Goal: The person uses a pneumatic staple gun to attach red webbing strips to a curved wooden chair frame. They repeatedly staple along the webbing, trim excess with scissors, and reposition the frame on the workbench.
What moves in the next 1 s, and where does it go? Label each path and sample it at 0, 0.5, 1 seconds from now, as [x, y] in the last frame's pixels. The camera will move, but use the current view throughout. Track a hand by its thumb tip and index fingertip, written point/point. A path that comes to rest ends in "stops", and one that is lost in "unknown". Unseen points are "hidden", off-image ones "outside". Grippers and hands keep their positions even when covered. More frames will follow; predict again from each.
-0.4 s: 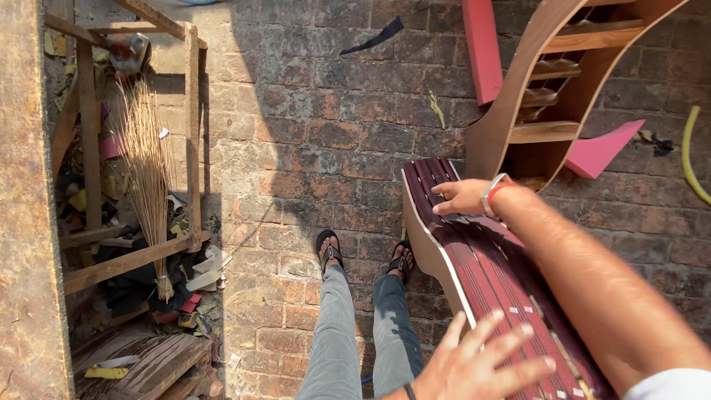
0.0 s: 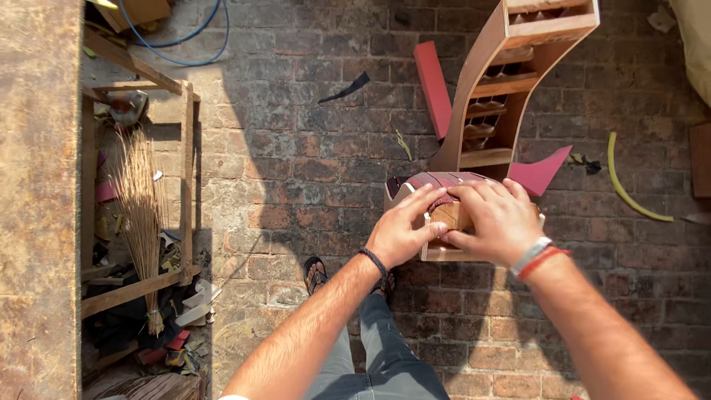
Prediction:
curved wooden chair frame with red webbing: [444, 211] [434, 163] [428, 154]
left hand: [441, 227]/[437, 188] [350, 209]/[346, 194] [329, 182]/[328, 171]
right hand: [448, 232]/[451, 187] [421, 106]/[444, 53] [418, 92]/[442, 50]

